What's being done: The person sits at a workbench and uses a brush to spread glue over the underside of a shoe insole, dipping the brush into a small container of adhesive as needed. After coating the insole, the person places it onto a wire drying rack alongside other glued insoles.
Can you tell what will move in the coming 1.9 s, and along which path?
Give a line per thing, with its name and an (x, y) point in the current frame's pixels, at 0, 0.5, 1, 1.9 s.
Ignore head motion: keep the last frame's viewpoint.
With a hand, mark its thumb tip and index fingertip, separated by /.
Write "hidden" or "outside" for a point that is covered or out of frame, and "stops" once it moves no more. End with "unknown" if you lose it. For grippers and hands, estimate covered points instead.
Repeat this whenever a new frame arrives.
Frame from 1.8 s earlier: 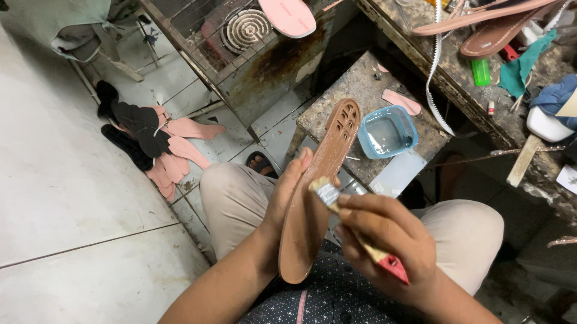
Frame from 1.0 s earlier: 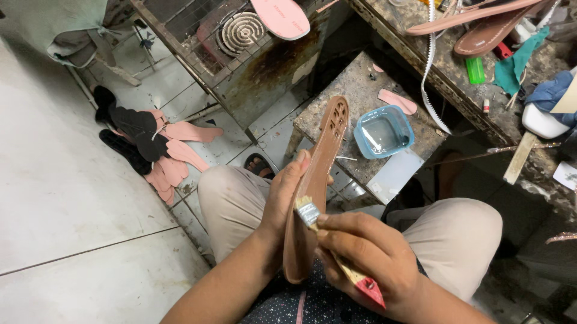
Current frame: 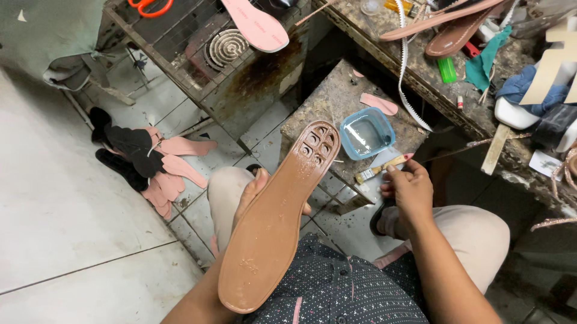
brown shoe sole: (279, 212) (287, 211) (282, 211) (324, 127)
wooden brush with red-tipped handle: (384, 167) (393, 151) stops
left hand: (258, 173)/(300, 186) (280, 172)/(315, 182) (275, 175)/(310, 187) (289, 159)/(332, 153)
right hand: (391, 166)/(400, 159) (366, 195)/(383, 152) (361, 224)/(383, 152) (382, 210)/(389, 192)

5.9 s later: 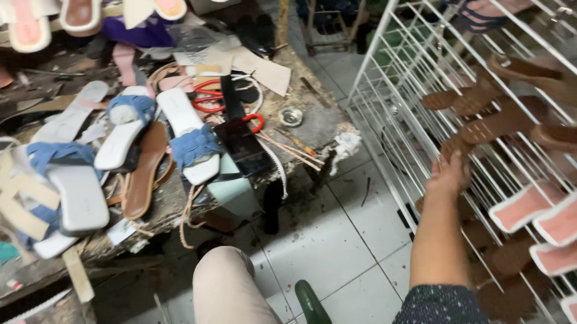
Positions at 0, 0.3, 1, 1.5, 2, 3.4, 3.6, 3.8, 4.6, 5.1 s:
brown shoe sole: (491, 128) (397, 152) outside outside outside outside outside outside outside outside
right hand: (463, 138)/(465, 138) (383, 197)/(387, 192) outside outside outside outside outside outside outside outside

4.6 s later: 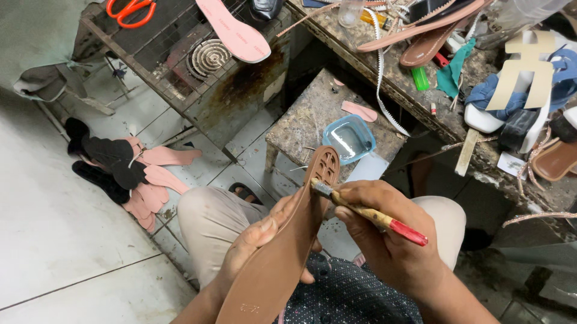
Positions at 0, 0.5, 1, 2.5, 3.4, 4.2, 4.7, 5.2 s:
brown shoe sole: (284, 245) (282, 244) (284, 251) (297, 243) (303, 230) (302, 218) (279, 197) (285, 175)
wooden brush with red-tipped handle: (366, 212) (367, 224) (358, 232) (360, 242) (356, 249) (345, 273) (372, 125) (381, 135)
left hand: (269, 224)/(311, 198) (260, 221)/(307, 197) (268, 228)/(312, 205) (279, 220)/(315, 191) (285, 207)/(315, 178) (284, 192)/(314, 168) (250, 182)/(291, 164) (248, 172)/(285, 149)
right hand: (343, 216)/(346, 198) (340, 227)/(345, 209) (335, 230)/(340, 213) (339, 239)/(346, 217) (330, 246)/(336, 226) (321, 267)/(325, 252) (365, 131)/(372, 124) (375, 135)/(382, 130)

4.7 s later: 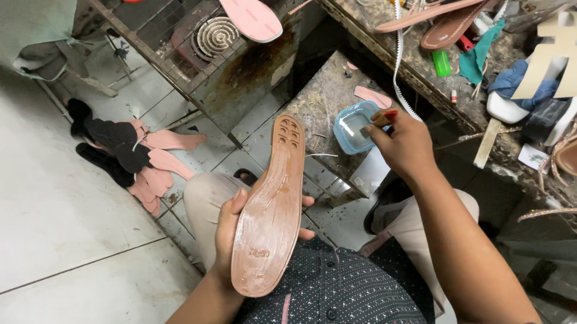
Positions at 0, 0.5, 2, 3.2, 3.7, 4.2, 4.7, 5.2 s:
brown shoe sole: (274, 203) (280, 180) (321, 181) (317, 179) (315, 179) (318, 185) (323, 175) (325, 169)
wooden brush with red-tipped handle: (377, 124) (385, 136) (391, 197) (357, 228) (339, 249) (355, 229) (353, 221) (347, 226)
left hand: (243, 187)/(288, 167) (240, 177)/(281, 151) (278, 179)/(316, 147) (282, 178)/(316, 145) (278, 170)/(314, 148) (286, 159)/(331, 148) (297, 152)/(336, 140) (297, 146)/(337, 134)
right hand: (368, 130)/(377, 122) (379, 136)/(387, 130) (364, 204)/(372, 179) (325, 227)/(341, 208) (308, 248)/(321, 229) (328, 227)/(339, 206) (329, 220)/(339, 199) (323, 223)/(333, 203)

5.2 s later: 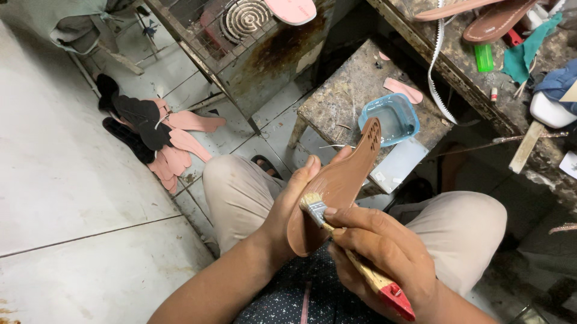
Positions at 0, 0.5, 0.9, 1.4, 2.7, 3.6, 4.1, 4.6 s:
brown shoe sole: (337, 185) (337, 181) (343, 177) (386, 170) (387, 186) (379, 197) (375, 204) (372, 208)
wooden brush with red-tipped handle: (355, 257) (347, 260) (359, 260) (423, 196) (409, 247) (416, 238) (408, 254) (421, 246)
left hand: (310, 159)/(354, 150) (315, 152)/(352, 149) (308, 144)/(354, 155) (333, 212)/(348, 137) (350, 225)/(349, 137) (354, 233)/(356, 145) (347, 235)/(357, 153) (334, 215)/(359, 146)
right hand: (330, 247)/(342, 231) (324, 249)/(337, 237) (334, 249)/(350, 236) (401, 206)/(402, 183) (376, 232)/(400, 216) (383, 229)/(404, 207) (375, 241)/(393, 223) (386, 235)/(406, 213)

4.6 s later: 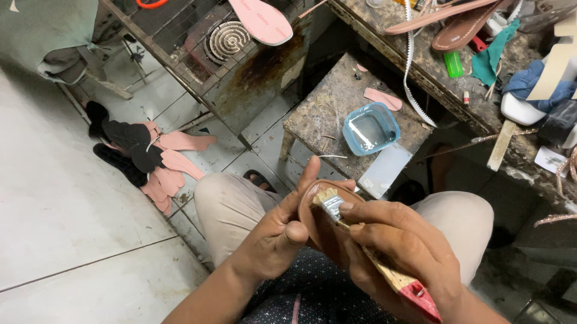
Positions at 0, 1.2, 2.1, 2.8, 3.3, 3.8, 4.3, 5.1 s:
brown shoe sole: (332, 221) (334, 215) (288, 213) (291, 191) (323, 189) (291, 196) (296, 210) (302, 217)
wooden brush with red-tipped handle: (375, 257) (375, 275) (386, 124) (420, 138) (382, 141) (413, 148) (416, 166) (410, 174)
left hand: (292, 231)/(321, 160) (289, 230)/(317, 160) (223, 158)/(281, 149) (257, 174)/(307, 181) (297, 186)/(327, 171) (257, 181)/(305, 161) (267, 201)/(304, 163) (275, 211)/(313, 173)
right hand: (345, 247)/(358, 225) (355, 272)/(358, 251) (378, 128)/(384, 123) (412, 132)/(412, 137) (362, 144)/(374, 124) (389, 156)/(398, 131) (388, 173)/(397, 150) (385, 176)/(398, 155)

